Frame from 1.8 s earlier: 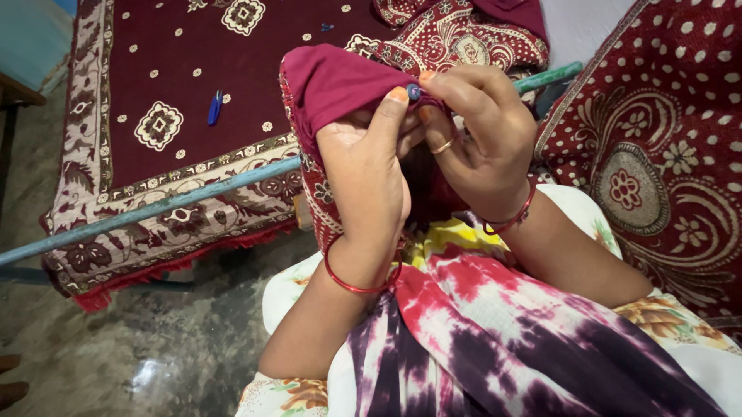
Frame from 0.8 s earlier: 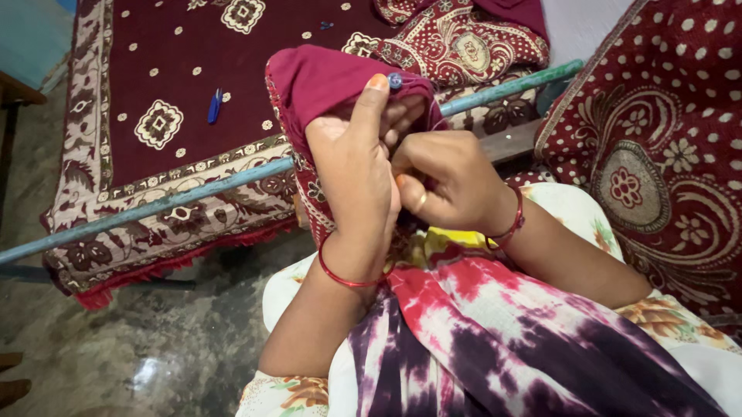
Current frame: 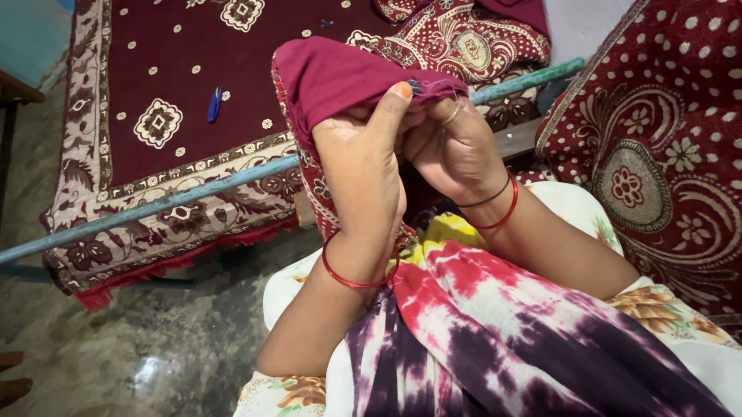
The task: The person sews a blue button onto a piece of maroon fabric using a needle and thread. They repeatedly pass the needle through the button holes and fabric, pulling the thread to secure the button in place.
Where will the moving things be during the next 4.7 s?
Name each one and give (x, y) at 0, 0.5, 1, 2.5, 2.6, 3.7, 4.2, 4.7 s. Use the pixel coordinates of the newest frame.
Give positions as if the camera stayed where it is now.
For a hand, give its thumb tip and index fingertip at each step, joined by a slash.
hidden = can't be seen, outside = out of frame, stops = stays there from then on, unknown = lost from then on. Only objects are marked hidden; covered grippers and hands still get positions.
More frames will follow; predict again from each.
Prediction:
maroon fabric: (348, 74) (355, 84) (359, 80) (360, 81) (362, 81) (365, 80) (369, 81) (371, 80)
blue button: (414, 87) (421, 92) (428, 87) (428, 90) (431, 91) (433, 94) (439, 98) (438, 101)
needle with pink thread: (429, 86) (436, 84) (443, 81) hidden hidden (457, 210) (475, 159) (477, 162)
left hand: (403, 86)/(390, 80) (411, 94)/(404, 86) (414, 97)/(408, 79) (410, 104)/(408, 89) (412, 104)/(410, 89) (400, 106)/(421, 111) (412, 109)/(426, 103) (418, 109)/(431, 116)
right hand: (444, 100)/(422, 92) (445, 85)/(439, 92) (459, 75)/(443, 85) (404, 145)/(392, 125) (393, 146)/(373, 127) (466, 107)/(424, 118) (484, 101)/(435, 113) (461, 120)/(452, 135)

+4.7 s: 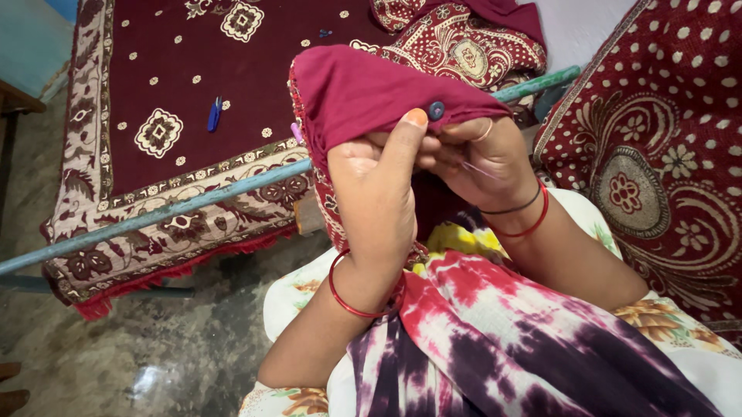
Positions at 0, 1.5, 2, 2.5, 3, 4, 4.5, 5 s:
maroon fabric: (371, 90) (388, 86) (389, 83) (383, 85) (384, 85) (387, 84) (354, 95) (368, 92)
blue button: (436, 110) (443, 117) (443, 115) (437, 113) (437, 118) (440, 111) (418, 105) (439, 112)
left hand: (416, 118)/(429, 124) (426, 117)/(423, 110) (426, 116)/(424, 100) (425, 114)/(420, 97) (424, 116)/(417, 99) (427, 113)/(419, 102) (407, 107)/(399, 101) (426, 116)/(429, 114)
right hand: (458, 128)/(450, 142) (448, 126)/(443, 124) (448, 124)/(448, 110) (451, 119)/(453, 102) (454, 122)/(453, 105) (455, 123)/(456, 102) (448, 157)/(442, 153) (438, 123)/(445, 105)

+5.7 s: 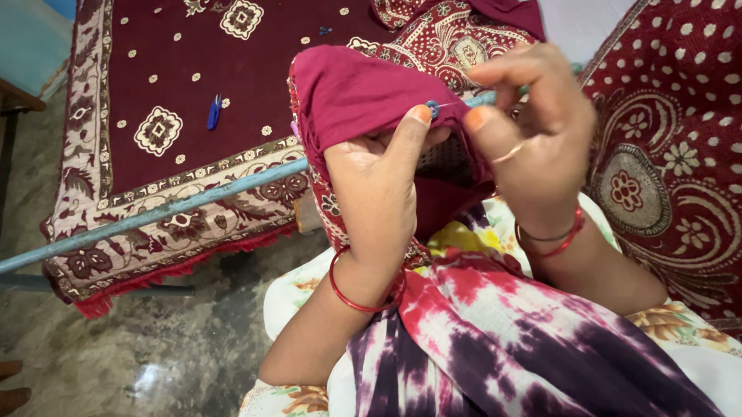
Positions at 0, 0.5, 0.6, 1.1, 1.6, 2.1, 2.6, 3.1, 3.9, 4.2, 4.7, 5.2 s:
blue button: (431, 109) (435, 108) (434, 107) (441, 108) (434, 113) (439, 117) (441, 116) (437, 117) (448, 118) (448, 118) (441, 119) (439, 115)
needle with pink thread: (450, 103) (458, 95) (467, 89) (460, 95) (453, 102) (469, 92) (462, 106) (454, 121) (459, 110) (460, 105) (469, 103) (475, 92)
left hand: (420, 110)/(414, 100) (422, 110)/(420, 99) (422, 107)/(420, 101) (428, 110)/(428, 110) (414, 110)/(420, 108) (424, 114)/(418, 115) (427, 112)/(423, 119) (424, 114)/(418, 119) (432, 117)/(426, 120) (430, 118)/(422, 115) (426, 121)/(410, 111) (424, 119)/(404, 103)
right hand: (477, 106)/(486, 79) (481, 90)/(489, 93) (519, 58)/(522, 69) (448, 121)/(452, 91) (473, 93)/(477, 97) (497, 76)/(499, 75) (445, 140)/(457, 94) (459, 107)/(468, 105) (455, 112)/(472, 107) (459, 98)/(473, 97) (478, 93)/(485, 90) (458, 116)/(462, 105)

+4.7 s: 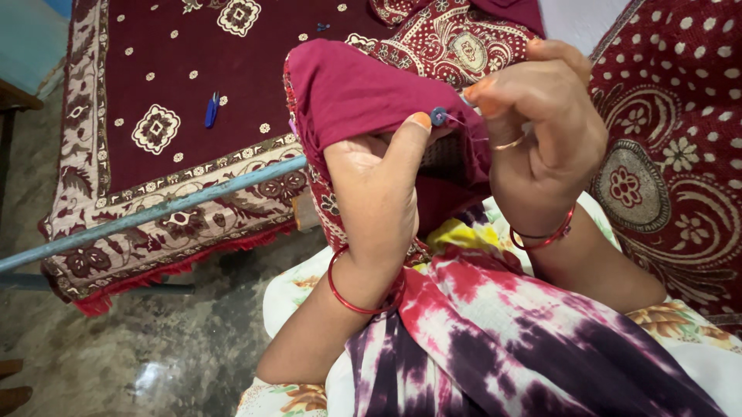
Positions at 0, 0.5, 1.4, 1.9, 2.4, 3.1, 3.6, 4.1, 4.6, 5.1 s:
needle with pink thread: (466, 100) (471, 89) (464, 110) (461, 112) (455, 112) (449, 112) (461, 107) (459, 114) (458, 112) (451, 105)
left hand: (423, 118)/(406, 108) (420, 116)/(401, 100) (434, 114)/(426, 115) (430, 115)/(424, 116) (431, 111)/(423, 112) (430, 114)/(424, 117) (429, 111)/(426, 111) (430, 114)/(430, 124) (430, 115)/(424, 122) (423, 110)/(423, 115)
right hand: (475, 90)/(482, 86) (455, 113)/(459, 102) (467, 105)/(495, 99) (466, 112)/(492, 106) (458, 114)/(479, 110) (453, 112)/(466, 112) (472, 108)/(495, 104) (471, 122)/(487, 115) (461, 117)/(481, 107) (467, 130)/(482, 91)

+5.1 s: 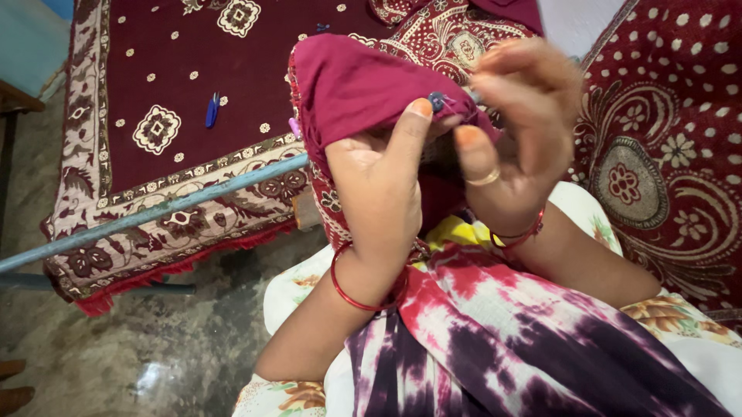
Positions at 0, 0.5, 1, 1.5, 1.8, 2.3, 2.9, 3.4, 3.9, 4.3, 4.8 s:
maroon fabric: (369, 82) (349, 86) (372, 80) (370, 85) (374, 82) (376, 85) (375, 79) (371, 79) (357, 88) stops
blue button: (436, 101) (416, 97) (438, 102) (437, 112) (442, 113) (444, 113) (439, 99) stops
needle with pink thread: (451, 102) (444, 117) (447, 122) (451, 132) (454, 133) (461, 128) (465, 113) (464, 101) hidden hidden hidden
left hand: (423, 107)/(423, 111) (402, 100)/(399, 93) (423, 108)/(423, 108) (422, 109)/(413, 105) (431, 109)/(425, 105) (431, 111)/(422, 104) (423, 111)/(412, 95) (419, 114)/(410, 98) (419, 114)/(419, 105) stops
right hand: (467, 126)/(482, 87) (412, 165)/(406, 159) (456, 114)/(439, 112) (448, 112)/(426, 107) (455, 112)/(425, 98) (457, 96)/(434, 86) (470, 94)/(448, 84) (462, 92)/(450, 96) (405, 141)/(402, 126) (393, 154)/(379, 121) (384, 150)/(373, 126)

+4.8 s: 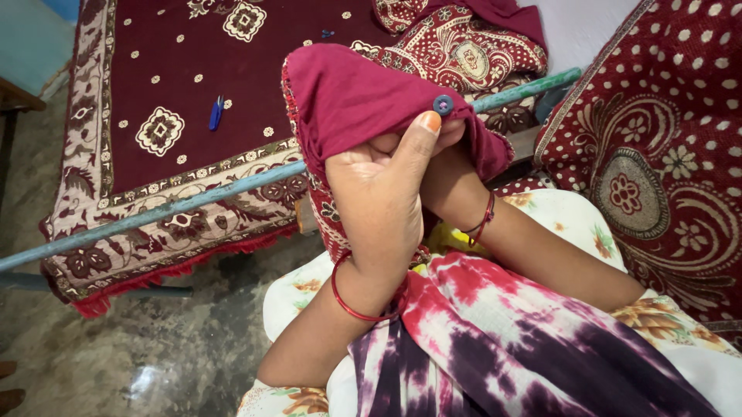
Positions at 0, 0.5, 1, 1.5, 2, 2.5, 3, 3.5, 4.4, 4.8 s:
right hand: (388, 154)/(377, 130) (385, 153)/(374, 136) (383, 154)/(368, 146) (373, 161)/(357, 153) (376, 162)/(361, 148) (374, 167)/(361, 155) (386, 147)/(365, 142) (378, 160)/(360, 144) stops

